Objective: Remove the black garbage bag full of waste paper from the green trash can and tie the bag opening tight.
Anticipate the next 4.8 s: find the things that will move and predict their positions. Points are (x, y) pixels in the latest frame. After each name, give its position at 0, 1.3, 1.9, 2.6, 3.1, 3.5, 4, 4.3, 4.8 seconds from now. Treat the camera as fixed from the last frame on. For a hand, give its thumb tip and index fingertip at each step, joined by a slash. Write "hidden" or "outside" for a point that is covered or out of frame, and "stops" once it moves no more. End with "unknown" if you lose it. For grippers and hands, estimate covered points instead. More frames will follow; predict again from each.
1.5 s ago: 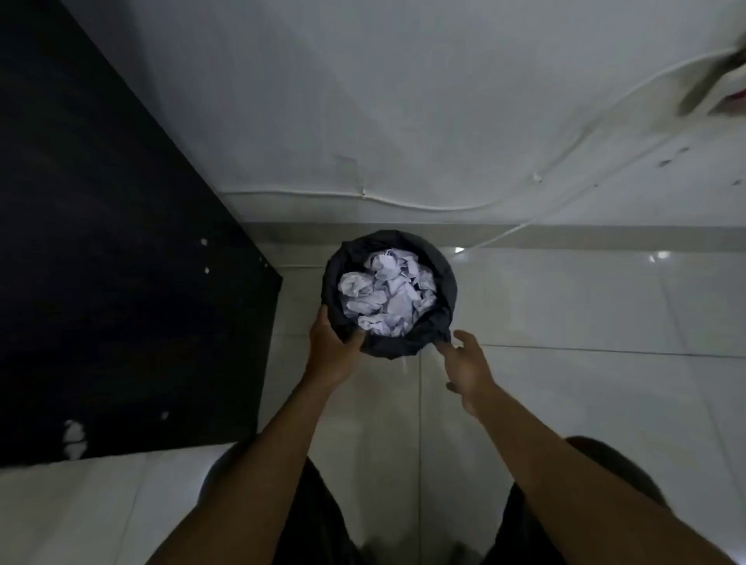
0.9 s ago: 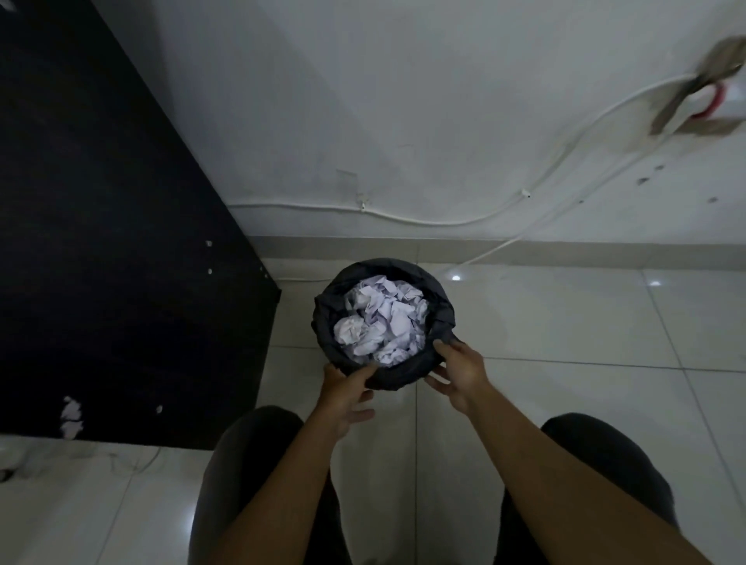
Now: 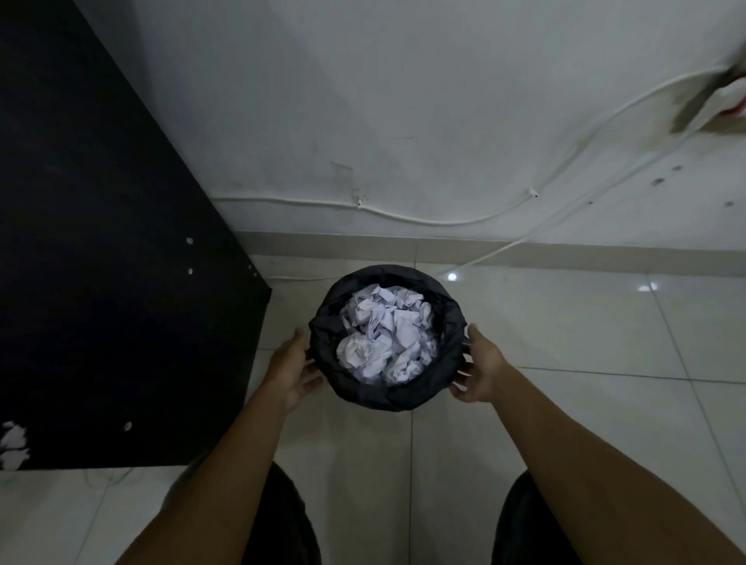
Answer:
black garbage bag of waste paper: (388, 338) (379, 356) (381, 357) (389, 346) (390, 353) (390, 345) (389, 339) (390, 338) (396, 340)
left hand: (303, 328)/(321, 341) (278, 340)/(292, 348) (277, 322)/(303, 327) (339, 326)/(349, 294) (349, 408)/(332, 376) (339, 346)/(335, 349) (265, 320)/(280, 338) (331, 276)/(340, 296) (331, 292)/(319, 285)
right hand: (467, 324)/(444, 344) (458, 318)/(454, 326) (471, 314)/(462, 319) (413, 326)/(412, 294) (440, 387)/(452, 357) (454, 337)/(453, 331) (501, 301)/(493, 317) (445, 272)/(439, 298) (481, 250)/(471, 240)

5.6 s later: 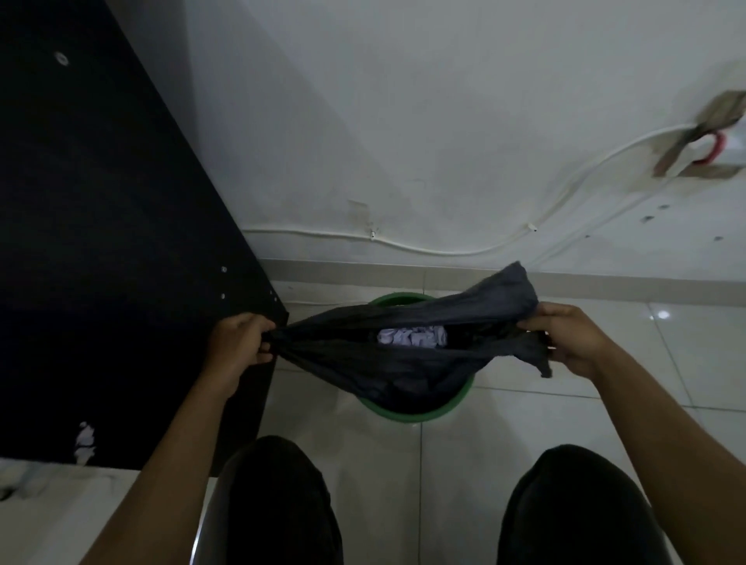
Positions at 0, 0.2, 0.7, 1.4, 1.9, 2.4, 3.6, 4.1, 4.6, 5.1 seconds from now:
black garbage bag of waste paper: (408, 346) (413, 345) (405, 360) (407, 352) (400, 361) (401, 326) (431, 417) (430, 412) (427, 396) (436, 407)
green plastic mesh trash can: (413, 373) (413, 373) (413, 373) (413, 373) (406, 366) (404, 399) (417, 302) stops
left hand: (264, 324)/(275, 327) (302, 327)/(275, 310) (367, 334)/(375, 327) (389, 336)/(408, 355) (361, 368)/(339, 344) (334, 362)/(322, 352) (445, 376)/(434, 354) (398, 390)/(396, 367) (303, 348)/(305, 346) (318, 364)/(316, 348)
right hand: (519, 327)/(515, 319) (555, 304)/(557, 284) (425, 345)/(426, 324) (370, 381)/(384, 327) (423, 349)/(400, 317) (442, 295)/(409, 258) (439, 389)/(436, 379) (464, 391)/(448, 355) (541, 363)/(524, 354) (496, 369)/(507, 350)

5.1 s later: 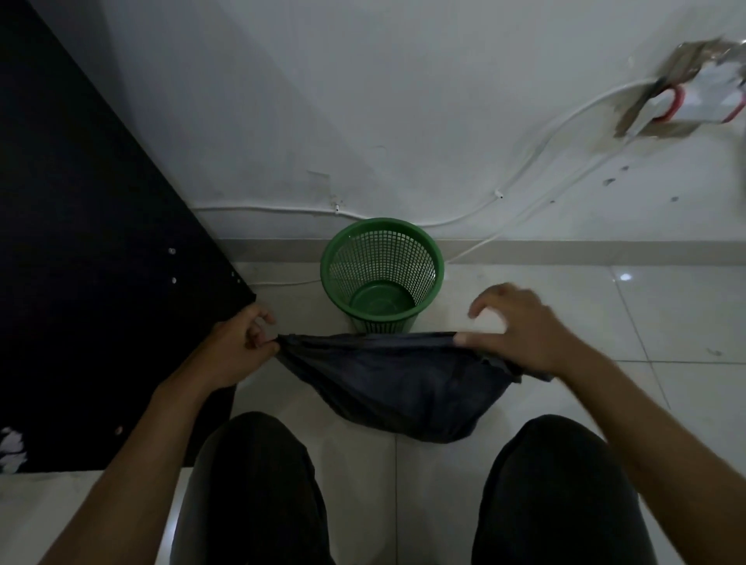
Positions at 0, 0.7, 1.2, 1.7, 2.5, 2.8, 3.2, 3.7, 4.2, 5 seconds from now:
black garbage bag of waste paper: (402, 380) (415, 380) (388, 389) (390, 400) (389, 405) (390, 399) (393, 404) (386, 402) (388, 404) (385, 385)
left hand: (279, 345)/(276, 329) (324, 351)/(338, 341) (327, 346)/(318, 336) (376, 360)/(386, 331) (378, 376)/(381, 369) (376, 397)/(379, 367) (374, 378)/(378, 359) (356, 376)/(362, 363) (367, 369)/(365, 366) (349, 367)/(347, 375)
right hand: (458, 338)/(470, 318) (516, 336)/(499, 320) (392, 346)/(387, 341) (403, 392)/(399, 368) (401, 390)/(403, 366) (407, 357)/(395, 358) (401, 355)/(405, 361) (383, 369)/(395, 375) (414, 377)/(444, 363) (449, 345)/(470, 372)

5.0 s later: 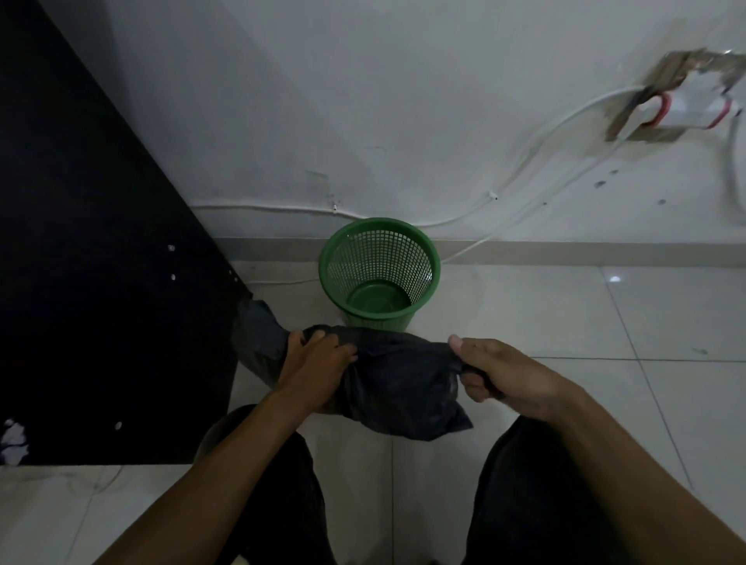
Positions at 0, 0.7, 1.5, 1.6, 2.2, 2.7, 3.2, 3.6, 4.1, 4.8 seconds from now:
black garbage bag of waste paper: (385, 380) (390, 393) (380, 391) (381, 394) (384, 411) (382, 430) (382, 411) (391, 417) (395, 414) (390, 404)
left hand: (348, 363)/(346, 372) (362, 379)/(364, 376) (315, 317)/(320, 340) (318, 326)/(325, 332) (361, 347)/(377, 353) (390, 402)/(373, 353) (360, 385)/(369, 383) (389, 394)/(380, 391) (390, 404)/(380, 401) (368, 380)/(363, 392)
right hand: (448, 340)/(469, 366) (450, 341)/(446, 357) (448, 322)/(440, 352) (440, 326)/(432, 354) (401, 357)/(394, 358) (380, 383)/(376, 377) (387, 381)/(392, 403) (401, 366)/(390, 369) (402, 383)/(404, 361) (411, 357)/(425, 339)

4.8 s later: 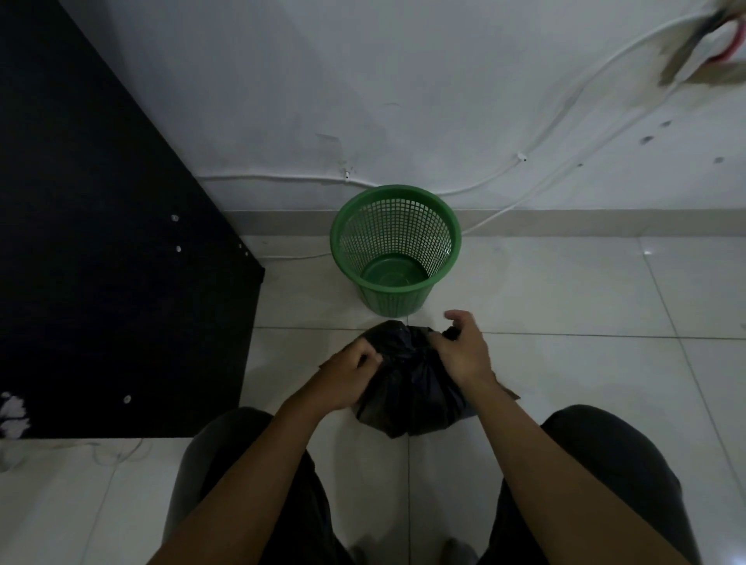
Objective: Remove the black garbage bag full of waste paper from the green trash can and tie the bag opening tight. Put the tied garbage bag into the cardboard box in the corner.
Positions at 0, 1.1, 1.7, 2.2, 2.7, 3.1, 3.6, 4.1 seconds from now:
left hand: (382, 356)/(377, 369) (400, 346)/(377, 350) unknown
right hand: (428, 333)/(443, 314) (424, 347)/(446, 351) unknown

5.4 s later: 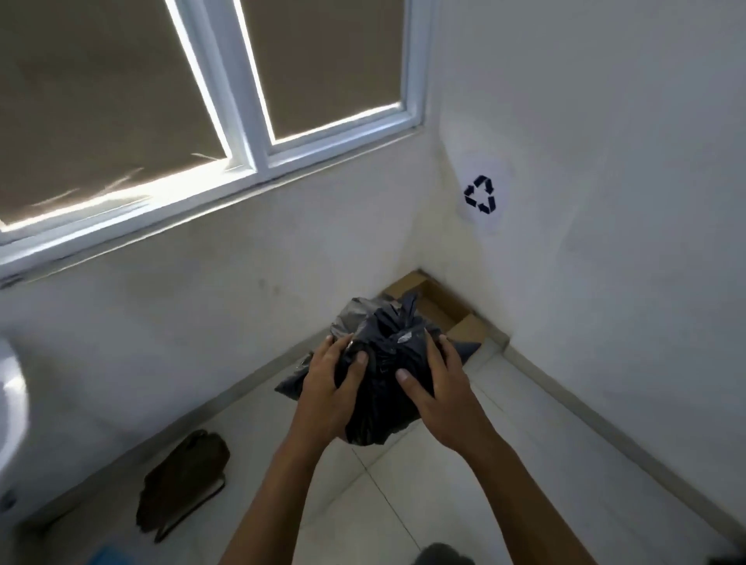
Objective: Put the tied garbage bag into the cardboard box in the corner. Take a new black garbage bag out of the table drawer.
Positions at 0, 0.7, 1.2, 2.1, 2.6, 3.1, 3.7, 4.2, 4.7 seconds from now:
black garbage bag of waste paper: (380, 367) (419, 240) (426, 258) (430, 308) (436, 298) (436, 298) hidden hidden hidden
left hand: (362, 353)/(354, 336) (418, 233)/(418, 231) (426, 256)/(428, 255) (422, 316)/(429, 307) (428, 289)/(434, 281) (438, 221)/(444, 213) (497, 196)/(523, 183) (597, 397)/(680, 395) outside
right hand: (402, 367)/(425, 325) (428, 246)/(448, 244) (431, 267)/(443, 263) (423, 319)/(436, 310) (434, 299)/(449, 292) (447, 226)/(467, 228) (511, 216)/(549, 226) (595, 453)/(686, 549) unknown

